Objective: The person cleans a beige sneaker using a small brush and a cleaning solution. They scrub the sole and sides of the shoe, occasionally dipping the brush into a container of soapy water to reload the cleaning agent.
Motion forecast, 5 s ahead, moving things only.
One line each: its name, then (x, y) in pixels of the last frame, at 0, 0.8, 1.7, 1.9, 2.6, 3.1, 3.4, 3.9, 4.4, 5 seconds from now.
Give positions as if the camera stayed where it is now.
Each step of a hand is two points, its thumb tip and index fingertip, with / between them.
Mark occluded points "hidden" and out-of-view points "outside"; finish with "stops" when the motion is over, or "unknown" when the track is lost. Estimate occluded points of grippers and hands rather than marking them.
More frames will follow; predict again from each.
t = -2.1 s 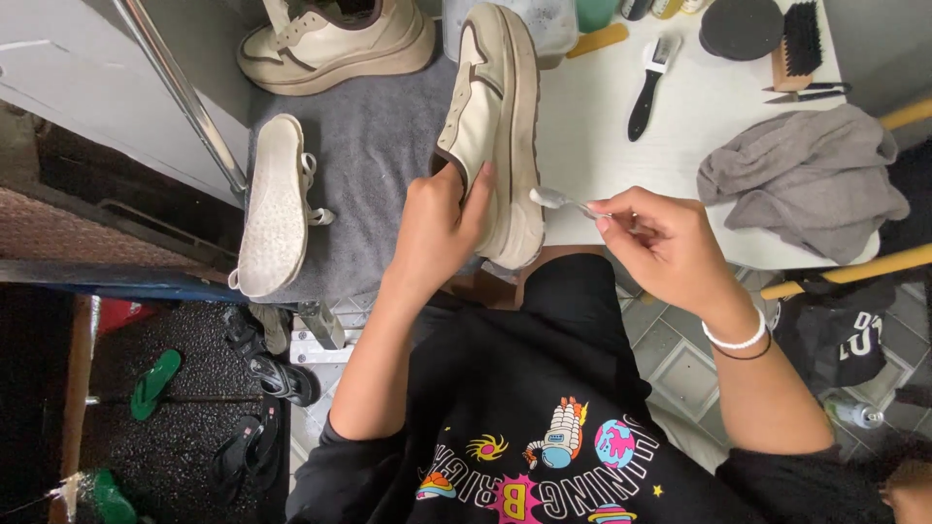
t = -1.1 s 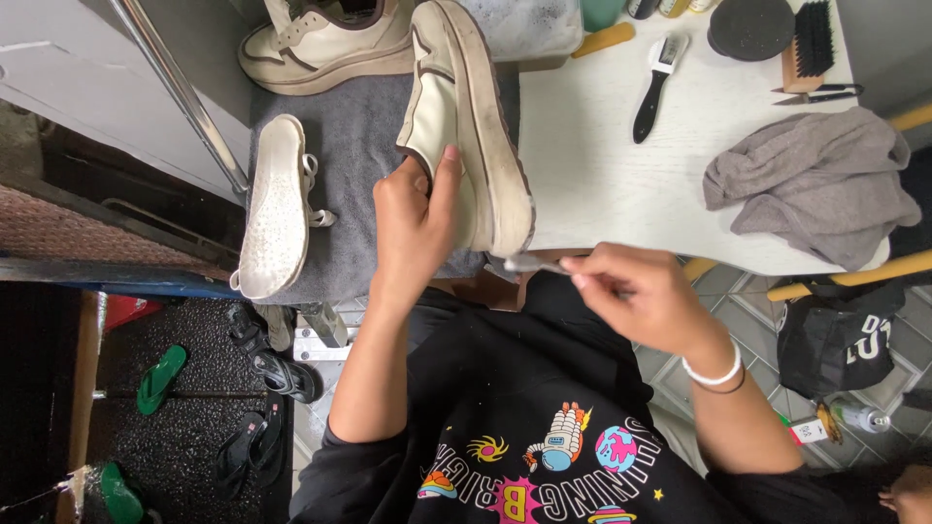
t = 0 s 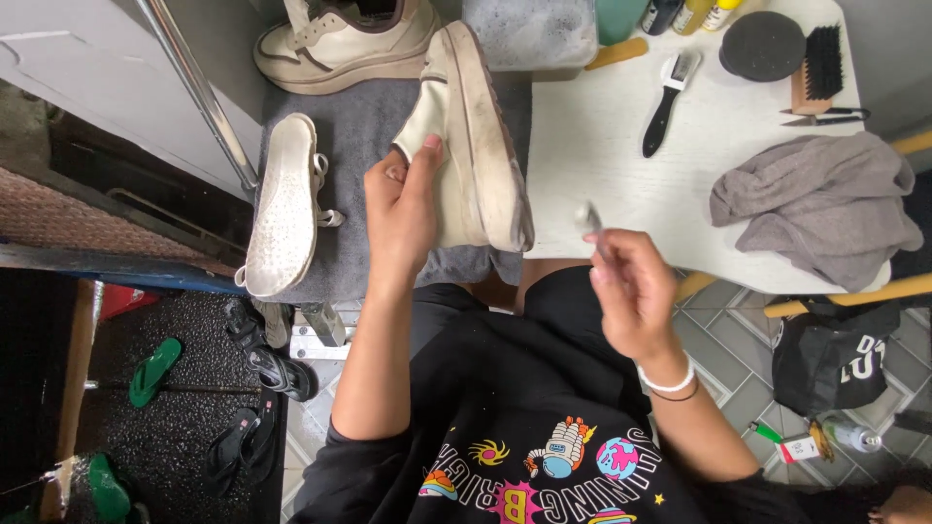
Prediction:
beige sneaker with brown trim: (469, 143) (397, 140) (437, 175) (436, 177) (431, 172) (430, 150) (438, 143) (457, 146) (429, 124) (432, 123)
small clear toothbrush: (597, 236) (586, 163) (536, 93) (538, 103) (521, 88) (556, 111) (583, 35) (579, 35) (529, 94) (506, 172)
left hand: (427, 145)/(429, 186) (349, 167)/(367, 189) (390, 205)/(406, 211) (385, 207)/(403, 214) (386, 201)/(405, 211) (403, 176)/(410, 213) (416, 162)/(413, 215) (434, 172)/(426, 222) (424, 158)/(391, 203) (431, 162)/(406, 211)
right hand: (597, 261)/(587, 244) (552, 216)/(589, 173) (554, 136)/(543, 104) (556, 146)/(545, 120) (530, 121)/(526, 99) (559, 130)/(556, 111) (609, 49)/(589, 58) (598, 46)/(609, 68) (560, 103)/(538, 94) (529, 165)/(513, 172)

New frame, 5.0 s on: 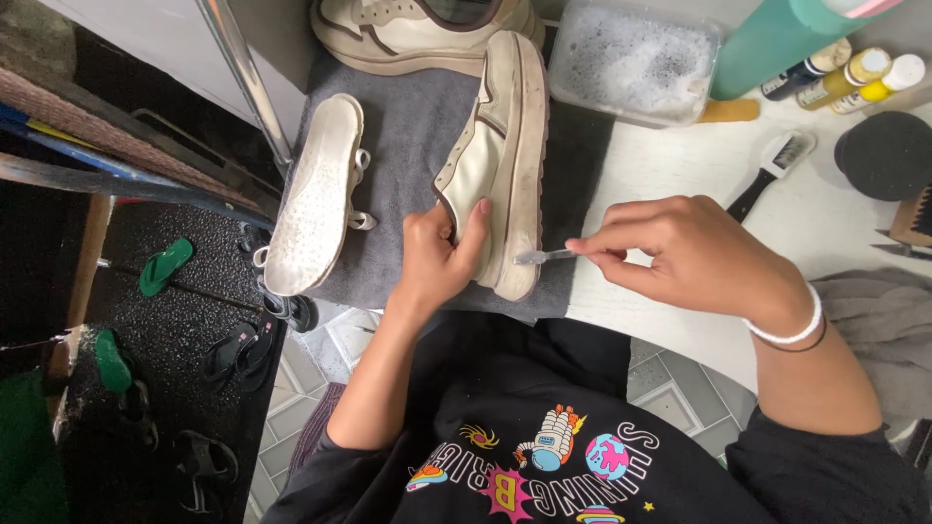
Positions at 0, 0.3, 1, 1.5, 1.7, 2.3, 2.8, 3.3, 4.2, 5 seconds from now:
beige sneaker with brown trim: (498, 164) (501, 163) (504, 164) (499, 167) (498, 167) (498, 169) (503, 171) (505, 169) (506, 171) (525, 211)
small clear toothbrush: (565, 253) (563, 261) (565, 255) (569, 262) (570, 261) (574, 233) (572, 233) (571, 228) (573, 233) (571, 240)
left hand: (486, 209)/(446, 252) (487, 209)/(442, 250) (490, 210)/(446, 252) (480, 208)/(439, 250) (480, 209)/(439, 251) (481, 209)/(440, 251) (481, 207)/(461, 258) (481, 202)/(459, 256) (480, 214)/(449, 245) outside
right hand: (593, 256)/(572, 254) (592, 261)/(574, 265) (589, 258)/(575, 256) (597, 265)/(580, 269) (595, 266)/(576, 264) (597, 243)/(592, 246) (597, 239)/(595, 247) (591, 237)/(588, 243) (600, 239)/(596, 244) (592, 246)/(598, 251)

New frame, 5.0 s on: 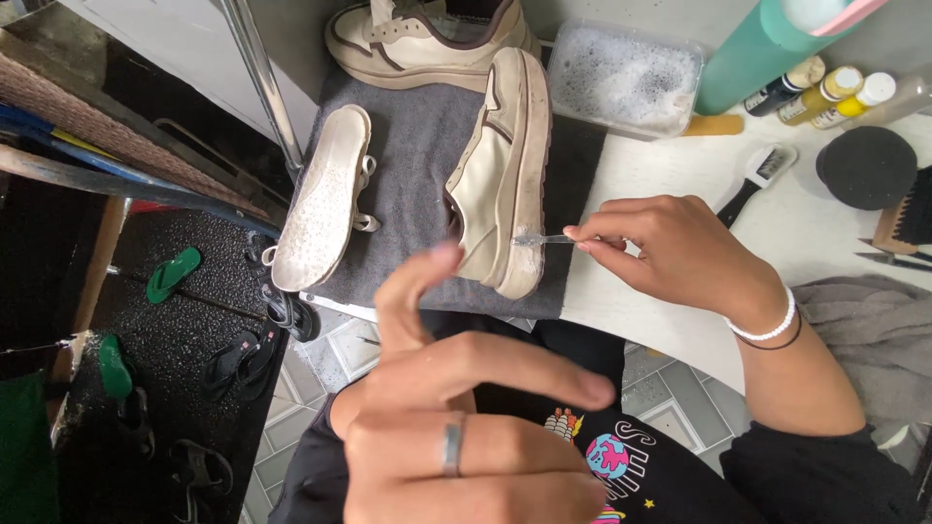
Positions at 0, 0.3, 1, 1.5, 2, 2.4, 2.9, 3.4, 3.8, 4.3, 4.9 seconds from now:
left hand: (560, 459)/(609, 520) (557, 435)/(585, 486) (487, 214)/(448, 221) (479, 210)/(463, 258) stops

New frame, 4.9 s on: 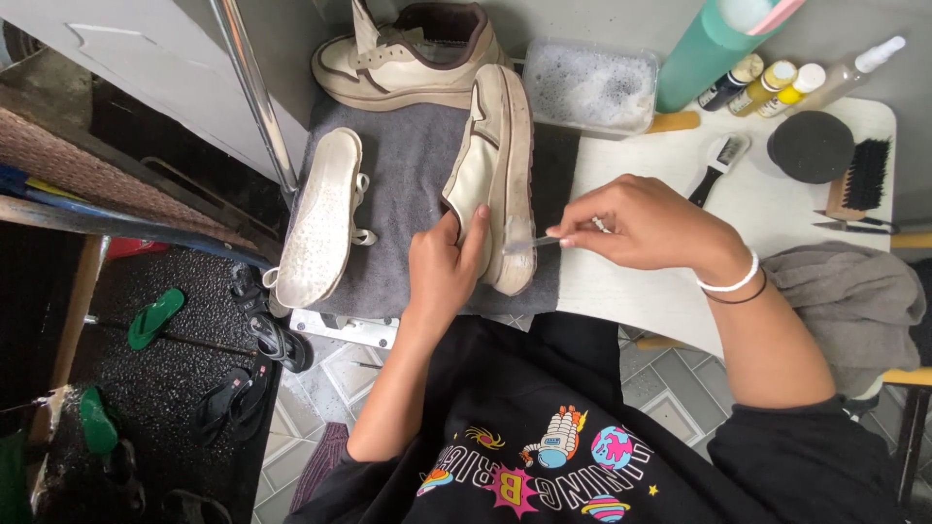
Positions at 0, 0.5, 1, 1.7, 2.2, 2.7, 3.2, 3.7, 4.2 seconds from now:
right hand: (567, 238)/(567, 248) (574, 238)/(572, 243) (574, 253)/(571, 263) (576, 248)/(578, 260) (563, 236)/(564, 246) (567, 247)/(564, 261) (574, 247)/(572, 259) (576, 250)/(581, 263) (576, 236)/(575, 246)

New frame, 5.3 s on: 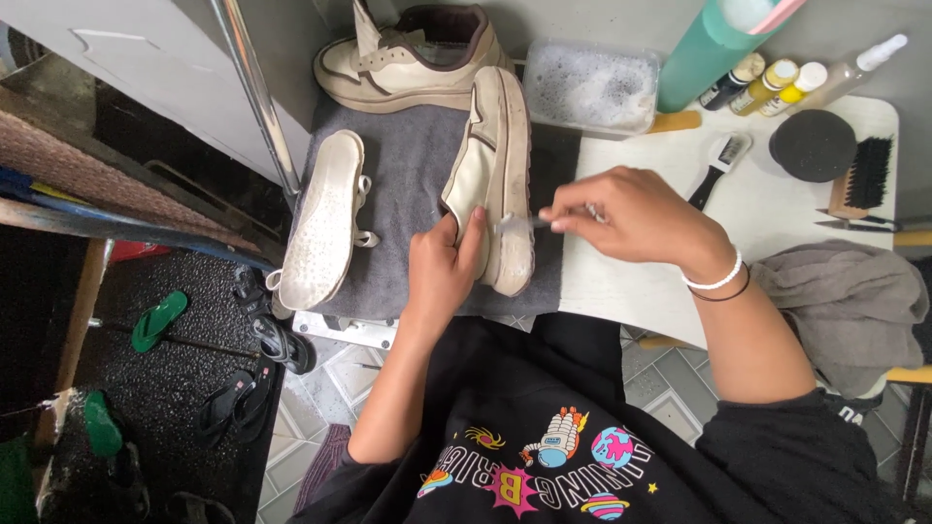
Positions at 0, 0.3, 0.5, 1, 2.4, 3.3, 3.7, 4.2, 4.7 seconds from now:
small clear toothbrush: (542, 221) (548, 231) (552, 225) (559, 228) (549, 253) (551, 262) (554, 265) (551, 259) (550, 258)
right hand: (559, 221)/(553, 232) (566, 230)/(560, 243) (576, 227)/(570, 239) (578, 230)/(582, 241) (564, 263)/(562, 272) (567, 274)/(561, 285) (574, 281)/(565, 291) (569, 274)/(562, 283) (567, 274)/(560, 280)

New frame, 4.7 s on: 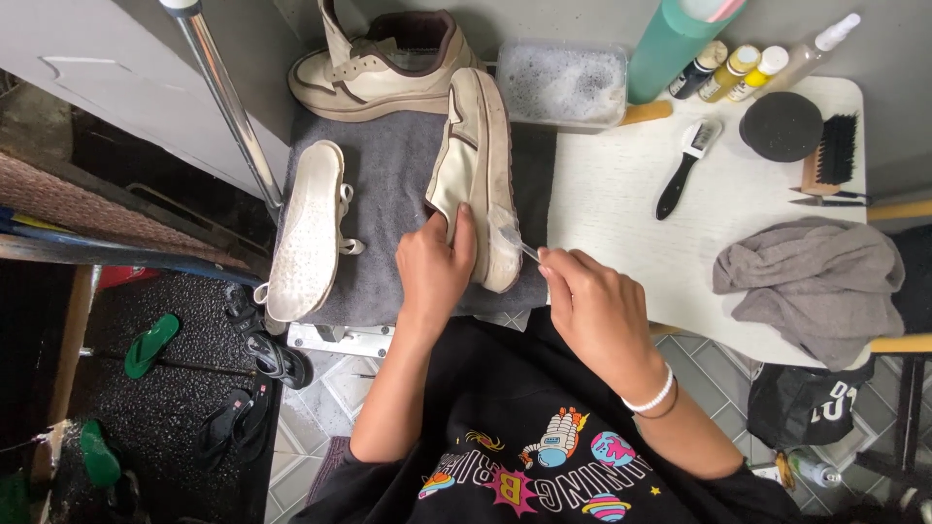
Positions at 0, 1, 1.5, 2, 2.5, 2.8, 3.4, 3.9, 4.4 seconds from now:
small clear toothbrush: (532, 252) (529, 249) (533, 248) (528, 249) (527, 248) (513, 218) (522, 245) stops
right hand: (548, 267)/(543, 273) (541, 264)/(536, 261) (547, 267)/(543, 261) (543, 264)/(536, 261) (543, 265)/(536, 262) (527, 242)/(518, 238) (540, 260)/(531, 263) (540, 257)/(533, 263) (537, 265)/(529, 264)

